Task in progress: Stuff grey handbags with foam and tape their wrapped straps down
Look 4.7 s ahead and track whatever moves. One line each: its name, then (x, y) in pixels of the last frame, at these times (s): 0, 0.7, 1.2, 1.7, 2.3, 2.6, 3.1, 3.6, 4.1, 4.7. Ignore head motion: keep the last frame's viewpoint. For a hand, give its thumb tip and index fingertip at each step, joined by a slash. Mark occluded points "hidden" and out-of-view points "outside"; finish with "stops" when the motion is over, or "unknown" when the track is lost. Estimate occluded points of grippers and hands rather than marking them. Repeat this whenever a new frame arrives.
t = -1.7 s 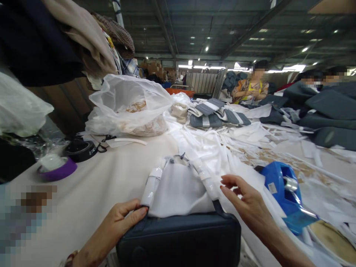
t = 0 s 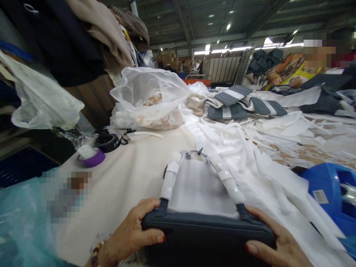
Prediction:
grey handbag with foam and wrapped straps: (205, 219) (200, 213) (197, 209) (195, 203) (197, 205) (196, 206) (198, 209) (200, 208) (198, 207) (200, 202)
left hand: (166, 235)/(166, 211) (172, 203)/(168, 202) (174, 194)/(167, 196) (173, 190)/(163, 184) (177, 174)/(168, 156) (175, 169)/(165, 157) (175, 170)/(166, 158) (177, 170)/(175, 164) (185, 165)/(176, 163) (198, 163)/(202, 161)
right hand: (248, 241)/(240, 211) (232, 213)/(232, 210) (227, 206)/(235, 198) (202, 206)/(197, 196) (203, 207)/(197, 197) (202, 206)/(196, 197) (182, 190)/(181, 176) (178, 188)/(180, 180) (189, 184)/(187, 179) (208, 184)/(207, 172)

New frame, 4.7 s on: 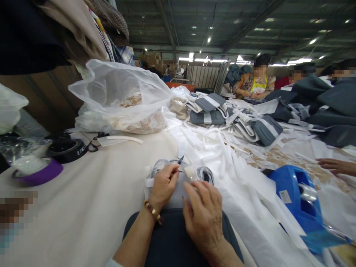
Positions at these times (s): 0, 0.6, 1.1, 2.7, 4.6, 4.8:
grey handbag with foam and wrapped straps: (179, 219) (180, 219) (180, 220) (177, 208) stops
left hand: (177, 173)/(183, 169) (187, 183)/(188, 184) (180, 178)/(184, 178) (184, 170)/(183, 177) (184, 172)/(184, 177) (183, 172)/(185, 169)
right hand: (187, 197)/(186, 183) (201, 187)/(207, 178) (197, 181)/(202, 170) outside unknown

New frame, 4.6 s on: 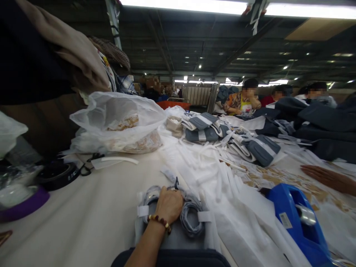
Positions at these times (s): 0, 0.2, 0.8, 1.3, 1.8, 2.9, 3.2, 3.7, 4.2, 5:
grey handbag with foam and wrapped straps: (171, 241) (172, 241) (178, 219) (174, 234) (171, 245) (164, 247) (166, 248) (167, 252) (169, 264) outside
translucent plastic strip: hidden hidden hidden hidden hidden (166, 190) (171, 190) (178, 224) (170, 253) outside
left hand: (179, 196)/(179, 201) (178, 196)/(181, 192) (176, 197)/(181, 198) (170, 196)/(178, 198) (166, 193)/(171, 189) (159, 187)/(162, 184) (169, 199)/(171, 190) (169, 198)/(172, 201) (167, 192)/(172, 192) outside

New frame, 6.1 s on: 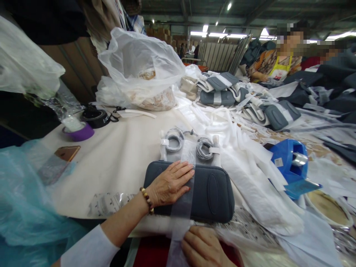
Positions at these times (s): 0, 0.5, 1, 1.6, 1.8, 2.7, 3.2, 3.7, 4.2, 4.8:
translucent plastic strip: (182, 211) (182, 206) (180, 212) (179, 207) (180, 204) (183, 207) (182, 215) (182, 220) stops
left hand: (187, 187)/(195, 174) (189, 183)/(195, 169) (189, 183)/(195, 170) (184, 178)/(193, 169) (177, 174)/(190, 167) (188, 200)/(195, 176) (186, 209)/(195, 177) (186, 211)/(194, 176) stops

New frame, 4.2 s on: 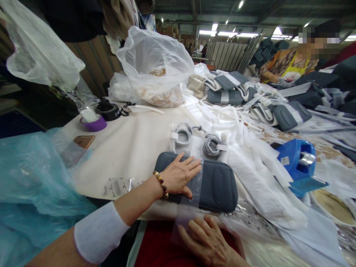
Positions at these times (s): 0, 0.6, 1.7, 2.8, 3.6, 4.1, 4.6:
grey handbag with foam and wrapped straps: (197, 172) (196, 172) (196, 170) (188, 170) hidden hidden (191, 171)
translucent plastic strip: (189, 204) (189, 204) (195, 172) (194, 167) hidden hidden (195, 169)
piece of clear tape: hidden hidden hidden hidden (319, 192) (325, 207) hidden
left hand: (193, 198)/(201, 168) (192, 199)/(201, 168) (183, 183)/(203, 166) (188, 196)/(197, 193) unknown
right hand: (197, 240)/(181, 233) (188, 247)/(182, 249) (197, 171)/(196, 180) (321, 169)/(323, 168) (327, 197)/(316, 200) (320, 204)/(324, 218) unknown

